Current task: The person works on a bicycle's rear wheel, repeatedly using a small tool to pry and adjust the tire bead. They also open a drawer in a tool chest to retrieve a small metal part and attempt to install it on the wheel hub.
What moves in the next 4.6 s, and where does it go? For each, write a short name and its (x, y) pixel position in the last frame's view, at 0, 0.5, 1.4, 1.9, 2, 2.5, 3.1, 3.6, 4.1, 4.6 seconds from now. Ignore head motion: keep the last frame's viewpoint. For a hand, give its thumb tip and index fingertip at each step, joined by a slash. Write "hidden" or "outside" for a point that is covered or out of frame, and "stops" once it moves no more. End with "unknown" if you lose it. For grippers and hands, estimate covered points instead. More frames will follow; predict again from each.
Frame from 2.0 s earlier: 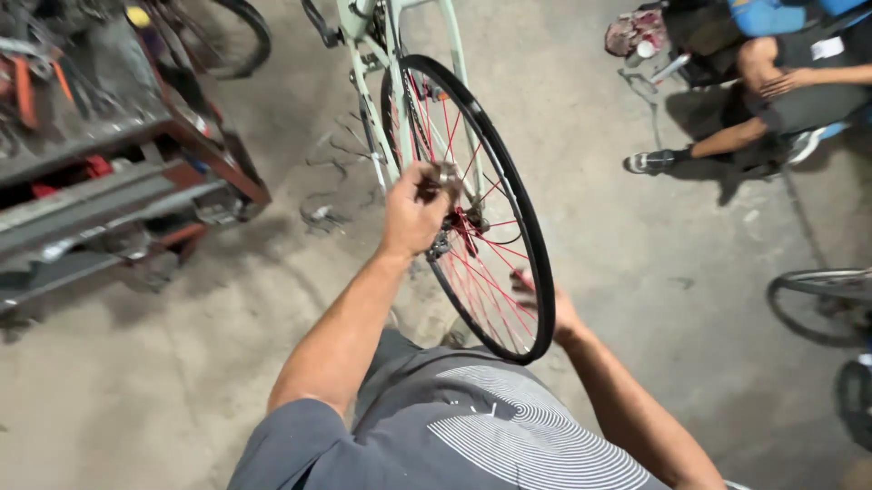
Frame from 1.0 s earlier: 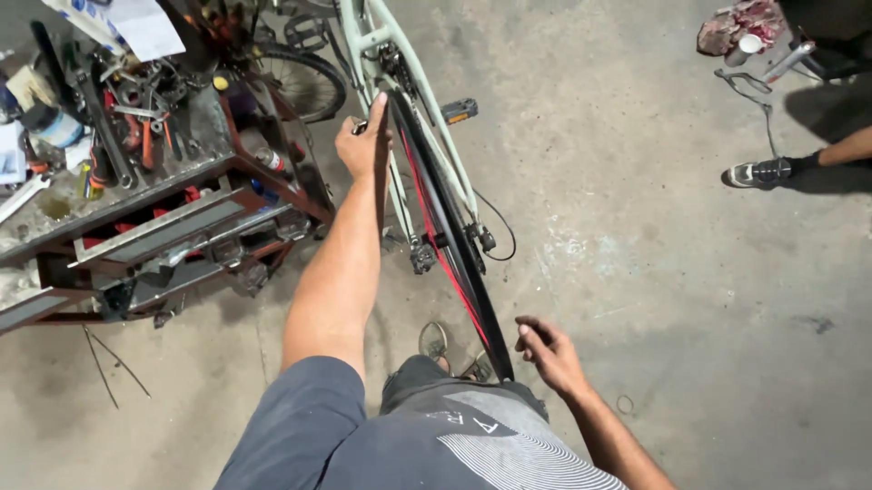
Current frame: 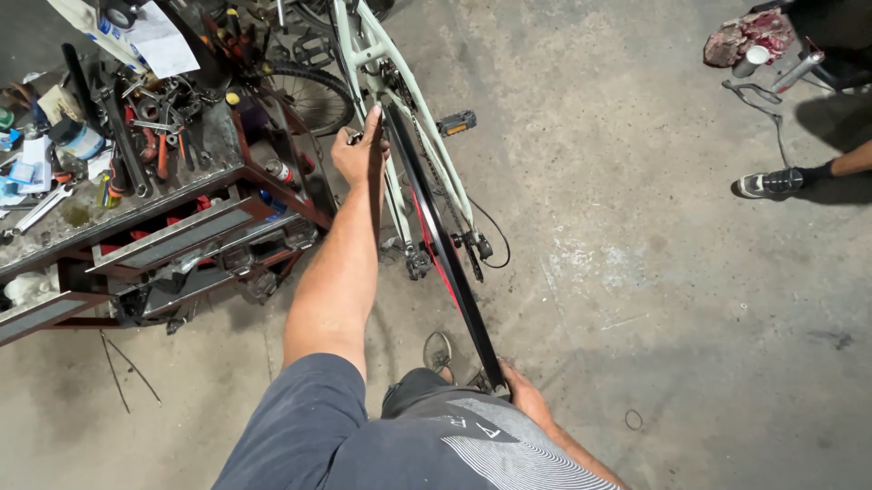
left hand: (375, 107)/(362, 135) (375, 109)/(360, 124) (376, 110)/(346, 126) (375, 111)/(362, 127) (376, 110)/(363, 128) (375, 111)/(342, 130) (378, 110)/(367, 137) (377, 107)/(362, 137) (377, 112)/(363, 128) (377, 111)/(366, 140)
right hand: (484, 397)/(497, 356) (481, 396)/(499, 356) (481, 390)/(495, 352) (483, 392)/(494, 355) (481, 392)/(490, 360) (487, 395)/(483, 380) (493, 278)/(461, 267) (508, 343)/(496, 347) (498, 338)/(492, 339) (473, 340)/(472, 314)

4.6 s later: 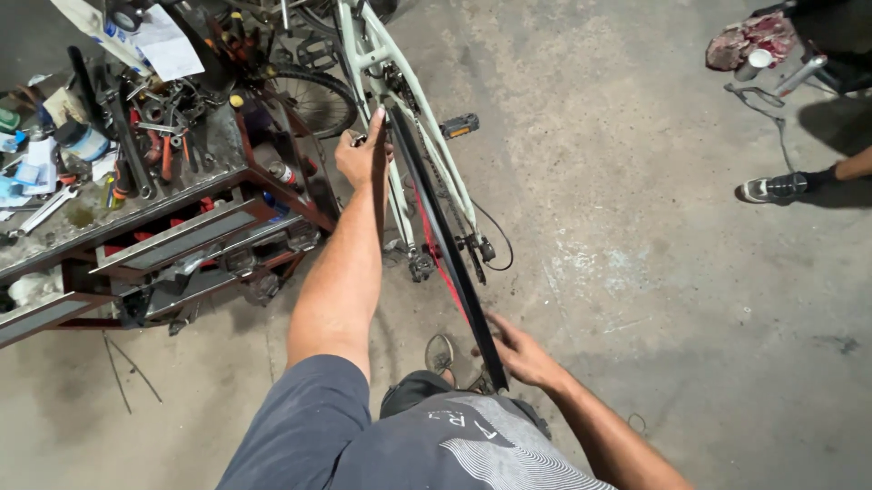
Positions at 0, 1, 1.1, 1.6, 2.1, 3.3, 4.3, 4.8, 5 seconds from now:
black bicycle wheel with red spokes: (447, 246) (443, 248) (440, 246) (393, 233) (387, 225) (406, 215) stops
small round metal spoke wrench: (358, 139) (362, 140) (364, 139) (346, 216) (371, 195) (401, 180) (418, 192) (428, 214) (434, 218)
left hand: (380, 111)/(369, 139) (389, 112)/(377, 138) (384, 112)/(373, 148) (324, 203)/(353, 213) (383, 204)/(363, 190) (409, 183)/(398, 181) (412, 180)/(426, 197) (417, 203)/(434, 195) (423, 205)/(429, 201)
right hand: (475, 340)/(475, 314) (447, 214)/(436, 225) (451, 217)/(439, 223) (425, 168)/(428, 156) (412, 208)/(425, 180) (445, 205)/(450, 171) (441, 217)/(459, 180) (463, 231)/(451, 197) (455, 228)/(442, 202)

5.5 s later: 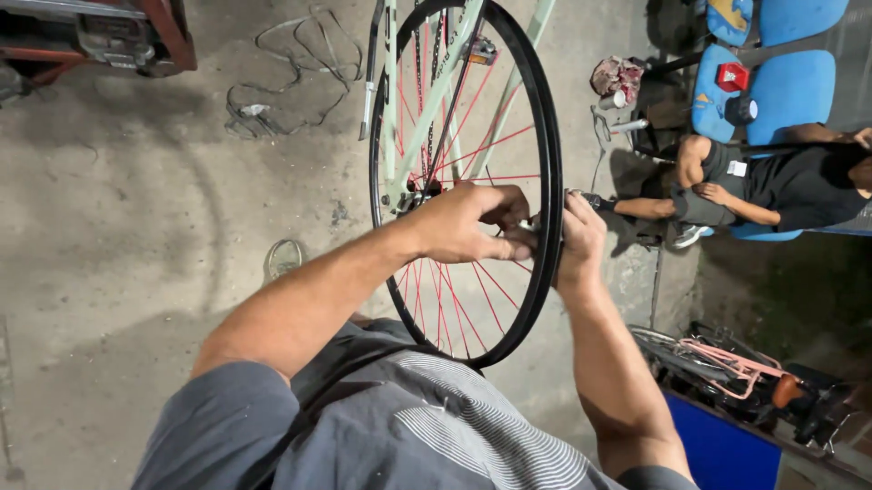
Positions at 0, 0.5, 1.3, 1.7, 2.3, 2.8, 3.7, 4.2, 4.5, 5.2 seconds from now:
black bicycle wheel with red spokes: (462, 184) (456, 176) (456, 174) (455, 176) (458, 178) (465, 182) (480, 207) (456, 207) (464, 211) (464, 211)
small round metal spoke wrench: (529, 229) (496, 282) (527, 184) (531, 181) (524, 203) (526, 193) (509, 196) (428, 143) (516, 83) (506, 34)
left hand: (528, 255)/(516, 225) (497, 298)/(485, 284) (520, 183)/(526, 170) (527, 200)/(521, 186) (542, 190)/(537, 194) (524, 182)/(518, 201) (526, 213)/(515, 176) (438, 156)/(430, 117) (512, 92)/(514, 82) (489, 36)/(514, 31)
right hand: (508, 227)/(536, 222) (512, 226)/(522, 182) (514, 221)/(533, 182) (522, 227)/(555, 171) (573, 230)/(556, 197) (529, 191)/(551, 212) (537, 239)/(529, 195) (481, 305)/(455, 330) (422, 370)/(416, 378) (401, 371)/(394, 373)

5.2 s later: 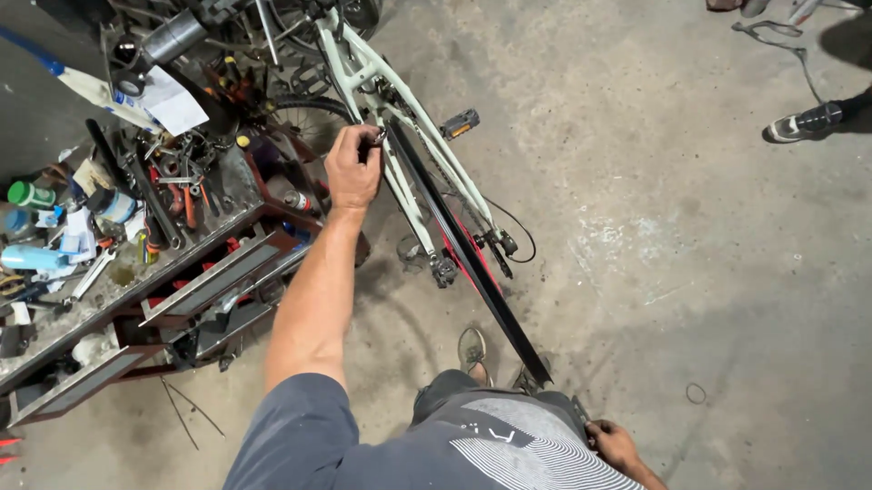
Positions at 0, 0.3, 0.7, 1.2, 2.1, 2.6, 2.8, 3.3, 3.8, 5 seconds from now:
right hand: (586, 423)/(584, 429) (588, 423)/(585, 430) (593, 428)/(589, 437) (580, 419)/(582, 410) (546, 405)/(560, 373) (543, 407)/(548, 374) (542, 405)/(547, 374) (543, 405)/(548, 374) (540, 406)/(548, 374) (513, 381)/(522, 334)

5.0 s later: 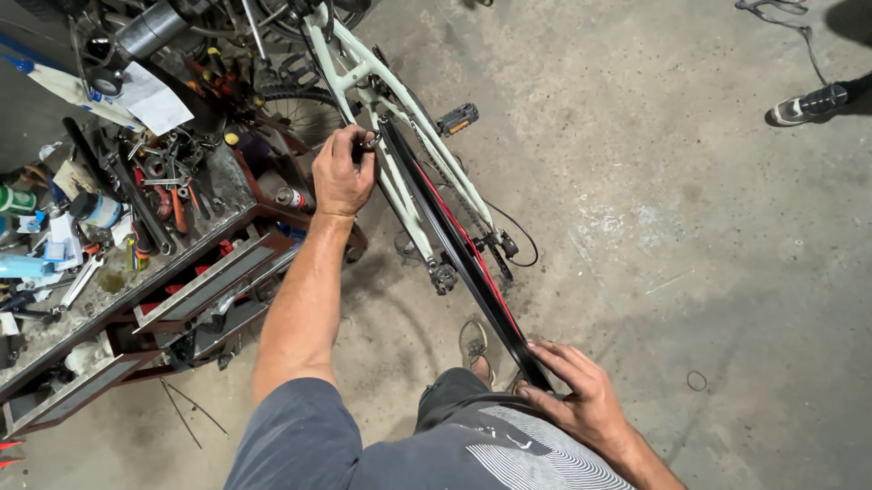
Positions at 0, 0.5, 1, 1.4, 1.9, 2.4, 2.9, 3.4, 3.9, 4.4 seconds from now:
black bicycle wheel with red spokes: (465, 252) (458, 254) (415, 260) (408, 246) (403, 241) (416, 239) (411, 247) (422, 256) (440, 260) (444, 258)
small round metal spoke wrench: (368, 139) (372, 140) (341, 157) (398, 202) (415, 200) (410, 203) (434, 195) (417, 213) (411, 231) (334, 312)
left hand: (364, 149)/(361, 133) (370, 147)/(364, 130) (342, 160)/(347, 146) (389, 201)/(387, 189) (413, 200)/(407, 189) (404, 200)/(409, 190) (439, 210)/(439, 201) (417, 224)/(412, 200) (407, 235)/(411, 219) (344, 312)/(332, 305)
right hand: (519, 393)/(528, 345) (529, 392)/(536, 360) (552, 398)/(546, 373) (415, 214)/(430, 170) (428, 211)/(434, 185) (456, 211)/(464, 181) (414, 225)/(418, 174) (446, 226)/(437, 190) (442, 221)/(450, 170) (577, 357)/(541, 350)

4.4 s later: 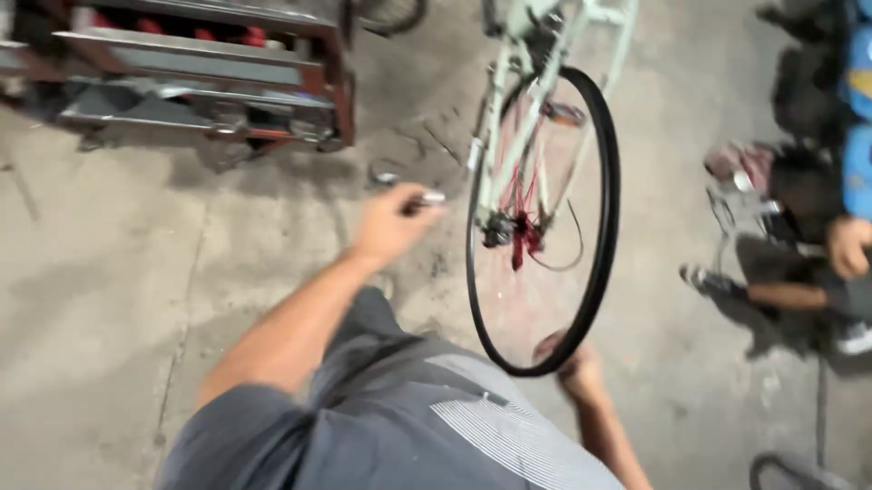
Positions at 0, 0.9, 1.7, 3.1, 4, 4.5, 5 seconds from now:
black bicycle wheel with red spokes: (538, 225) (532, 193) stops
small round metal spoke wrench: (428, 200) (234, 152) (307, 106) outside outside outside outside
left hand: (441, 208)/(427, 193) (236, 159)/(230, 157) (308, 117)/(311, 118) outside outside outside outside
right hand: (562, 366)/(538, 345) (345, 275)/(354, 270) (305, 78)/(287, 92) outside outside outside outside

